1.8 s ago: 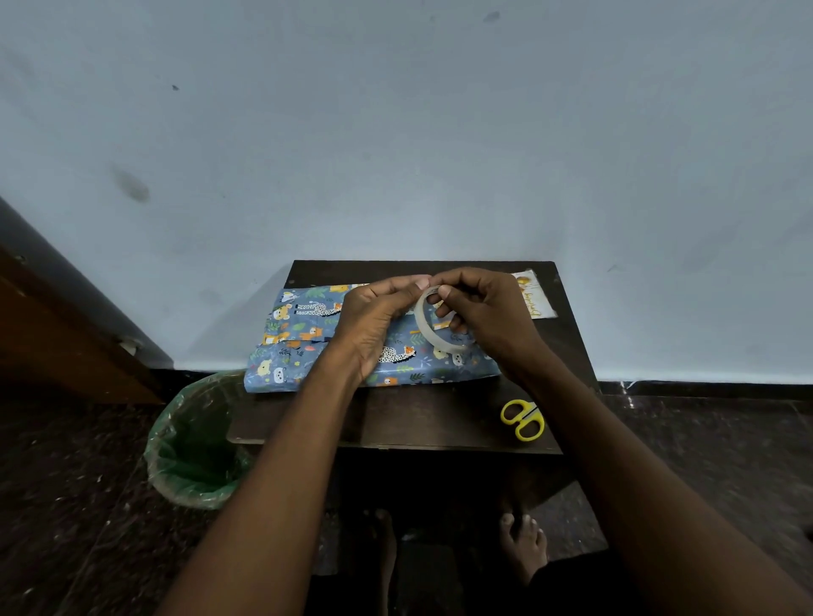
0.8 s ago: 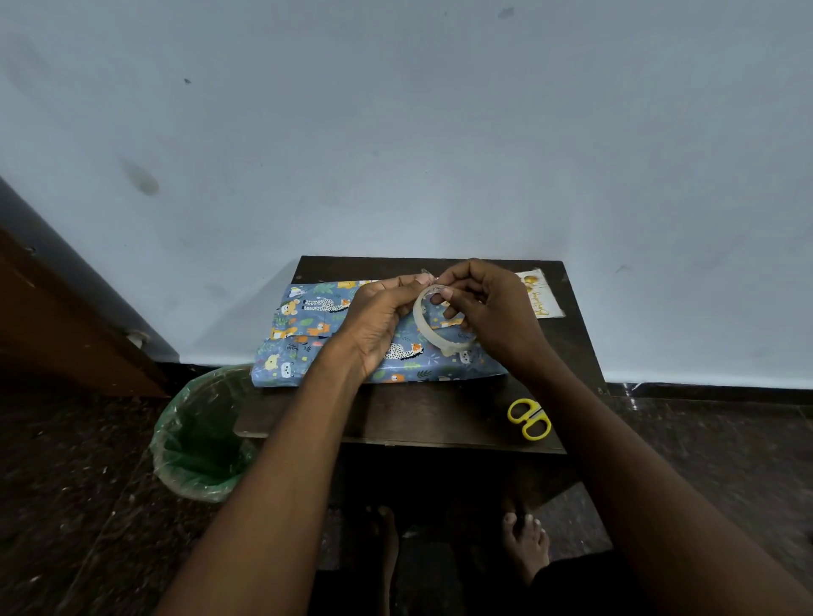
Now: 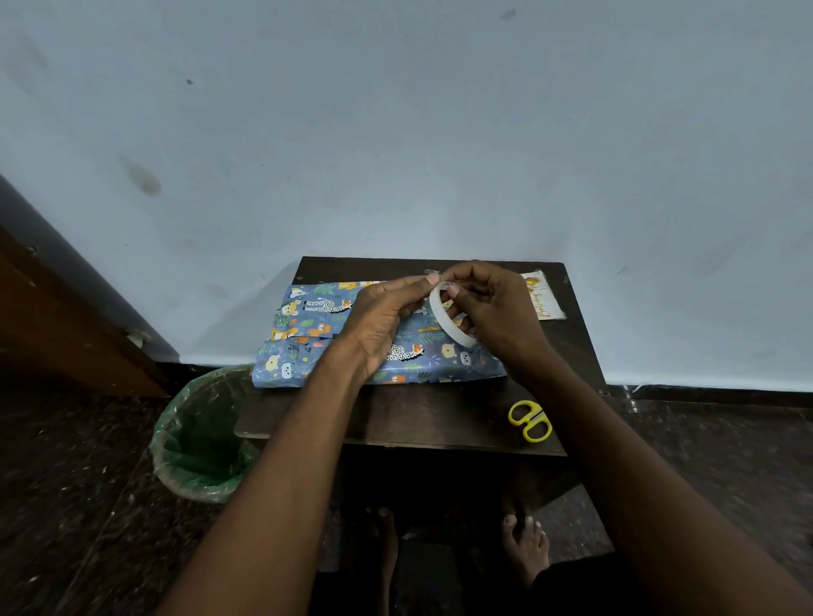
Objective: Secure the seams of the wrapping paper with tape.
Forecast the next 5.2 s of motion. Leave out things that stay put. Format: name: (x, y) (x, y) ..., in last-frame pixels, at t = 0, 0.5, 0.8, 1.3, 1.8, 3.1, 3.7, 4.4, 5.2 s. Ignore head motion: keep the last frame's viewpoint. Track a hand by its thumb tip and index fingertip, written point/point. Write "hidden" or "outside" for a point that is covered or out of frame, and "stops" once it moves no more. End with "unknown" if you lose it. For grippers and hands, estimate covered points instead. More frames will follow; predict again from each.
roll of clear tape: (455, 314) (453, 318) (465, 323) (461, 330) (474, 338) (497, 339) (489, 337) stops
yellow-handled scissors: (532, 418) (532, 418) (532, 418) (532, 418) (532, 418) (544, 365) (544, 318) (542, 321) (536, 347)
left hand: (432, 283)/(440, 281) (419, 275)/(423, 272) (437, 280)/(441, 271) (452, 294)/(445, 270) (479, 301)/(472, 276) (508, 301)/(504, 275) (496, 300)/(496, 275) (500, 309)/(507, 283) (495, 304)/(487, 259)
right hand: (452, 288)/(442, 287) (456, 303)/(451, 302) (464, 304)/(459, 304) (465, 314)/(460, 310) (518, 393)/(550, 391) (558, 363)/(559, 339) (556, 330)/(535, 319) (550, 332)/(526, 315) (538, 349)/(542, 333)

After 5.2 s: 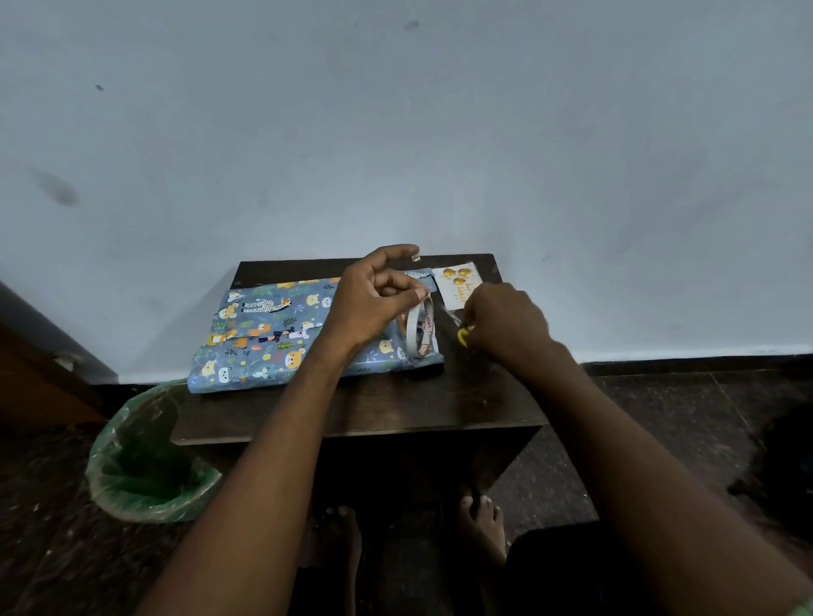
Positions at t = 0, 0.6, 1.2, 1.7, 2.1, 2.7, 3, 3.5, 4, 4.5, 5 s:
roll of clear tape: (419, 326) (423, 323) (436, 326) (436, 323) (434, 307) (434, 318) (432, 320) (443, 312) (439, 316) (443, 316) (434, 315)
yellow-handled scissors: (462, 330) (461, 348) stops
left hand: (423, 293)/(413, 252) (426, 283)/(416, 246) (431, 291)/(418, 247) (430, 292)/(421, 258) (427, 279)/(416, 258) (425, 289)/(420, 250) (410, 275)/(409, 248) (431, 293)/(415, 255) (417, 292)/(403, 260) (431, 293)/(412, 259) (421, 284)/(402, 256)
right hand: (467, 332)/(471, 318) (437, 296)/(426, 296) (443, 295)/(433, 268) (441, 295)/(436, 262) (444, 288)/(448, 249) (436, 299)/(442, 265) (434, 299)/(439, 278) (449, 296)/(444, 275) (444, 298)/(440, 280) (441, 297)/(440, 273) (438, 298)/(435, 287)

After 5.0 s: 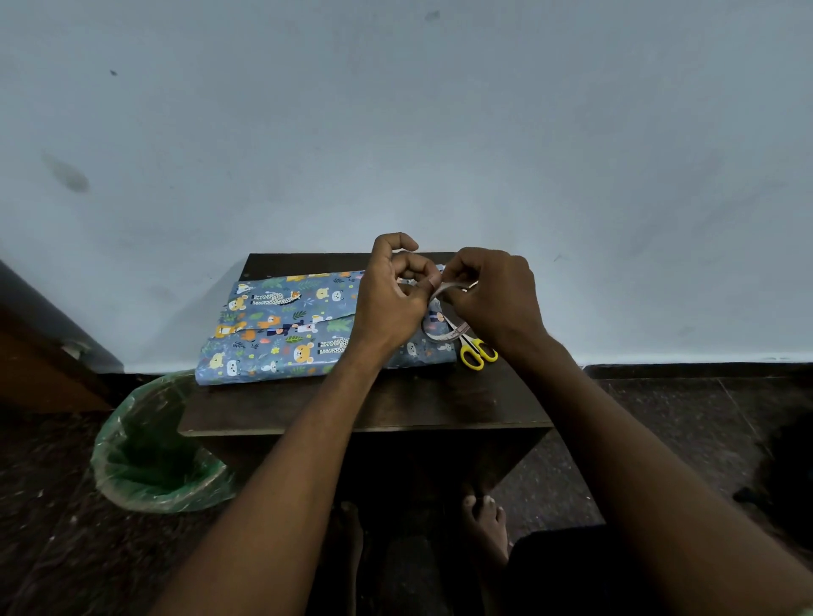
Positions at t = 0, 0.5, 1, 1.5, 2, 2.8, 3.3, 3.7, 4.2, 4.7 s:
roll of clear tape: (446, 312) (448, 304) (453, 308) (445, 316) (443, 324) (427, 321) (424, 323) (427, 331) (425, 331) (423, 338)
small piece of clear tape: (422, 254) (418, 254) (413, 253) (447, 264) (452, 269) (443, 272) (443, 272) (445, 273) (438, 275) (445, 288)
left hand: (433, 280)/(415, 251) (430, 274)/(402, 254) (436, 277)/(415, 251) (451, 300)/(444, 259) (447, 286)/(449, 265) (433, 272)/(435, 261) (433, 269)/(431, 270) (443, 279)/(441, 279) (441, 277)/(429, 278) (443, 294)/(437, 286)
right hand: (450, 295)/(448, 284) (464, 289)/(457, 280) (465, 289)/(463, 279) (460, 270)/(455, 274) (463, 279)/(455, 278) (455, 281)/(447, 280) (455, 277)/(450, 281) (454, 276)/(449, 276) (448, 274)/(440, 281) (456, 291)/(454, 299)

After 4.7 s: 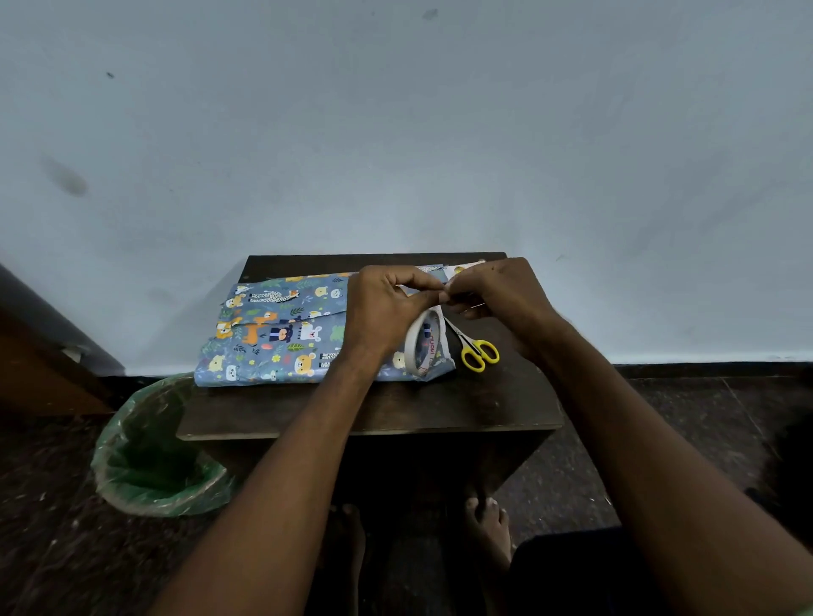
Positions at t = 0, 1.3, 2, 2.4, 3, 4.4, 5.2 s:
roll of clear tape: (424, 340) (421, 280) (402, 270) (397, 274) (405, 297) (416, 304) (420, 319)
small piece of clear tape: (446, 290) (453, 258) (433, 250) (426, 259) stops
left hand: (443, 295)/(437, 287) (409, 256)/(418, 258) (388, 243)/(392, 241) (386, 246)/(389, 246) (407, 277)/(412, 262) (404, 276)/(406, 280) (402, 275)/(416, 282)
right hand: (457, 292)/(455, 300) (457, 257)/(458, 263) (445, 260)/(436, 246) (446, 259)/(438, 249) (430, 278)/(421, 267) (440, 283)/(422, 243) (429, 302)/(410, 283)

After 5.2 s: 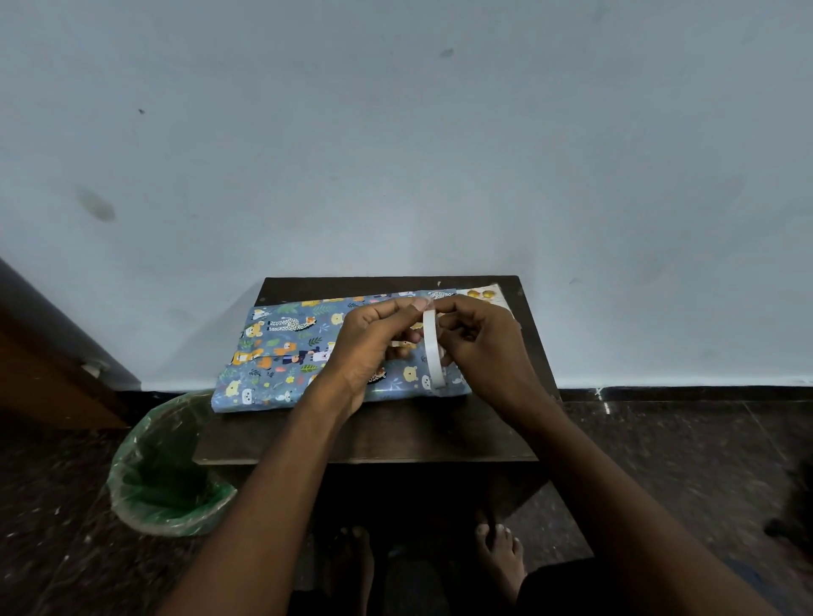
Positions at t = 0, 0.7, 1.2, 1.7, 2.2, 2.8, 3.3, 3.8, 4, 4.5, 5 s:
roll of clear tape: (434, 347) (437, 355) (439, 356) (423, 368) (419, 366) (423, 350) (431, 355) (426, 362) (428, 361) (435, 348) (434, 346)
left hand: (417, 303)/(431, 310) (410, 295)/(423, 306) (410, 303)/(416, 318) (408, 306)/(410, 311) (406, 306)/(409, 309) (408, 294)/(406, 296) (414, 296)/(411, 298) (399, 303)/(400, 307) (400, 306)/(402, 309) (402, 301)/(414, 291) (422, 300)/(425, 297)
right hand: (443, 330)/(425, 311) (446, 327)/(428, 315) (455, 325)/(433, 314) (429, 337)/(417, 330) (428, 341)/(410, 335) (422, 331)/(425, 310) (418, 318)/(414, 347) (411, 330)/(409, 350) (412, 331)/(412, 351) (427, 320)/(423, 340) (426, 313)/(424, 338)

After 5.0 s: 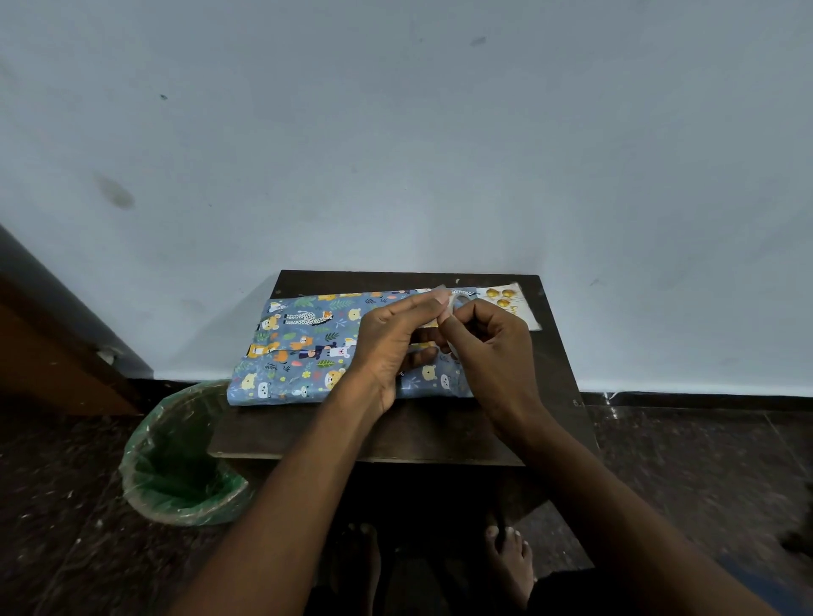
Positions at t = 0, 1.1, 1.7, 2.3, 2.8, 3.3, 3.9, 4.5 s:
roll of clear tape: (455, 345) (462, 350) (476, 357) (479, 359) (475, 360) stops
yellow-handled scissors: hidden hidden hidden (504, 375) (520, 338) (519, 333) (512, 329) (519, 341)
left hand: (443, 298)/(446, 294) (438, 292)/(435, 289) (468, 313)/(454, 283) (491, 321)/(486, 295) (479, 324)/(476, 295) (473, 323)/(470, 294) (476, 324)/(474, 295) (466, 323)/(444, 274)
right hand: (447, 311)/(445, 337) (446, 307)/(446, 337) (463, 332)/(452, 339) (512, 379)/(519, 361) (531, 349)/(516, 332) (529, 350)/(516, 329) (516, 342)/(503, 322) (521, 349)/(516, 336)

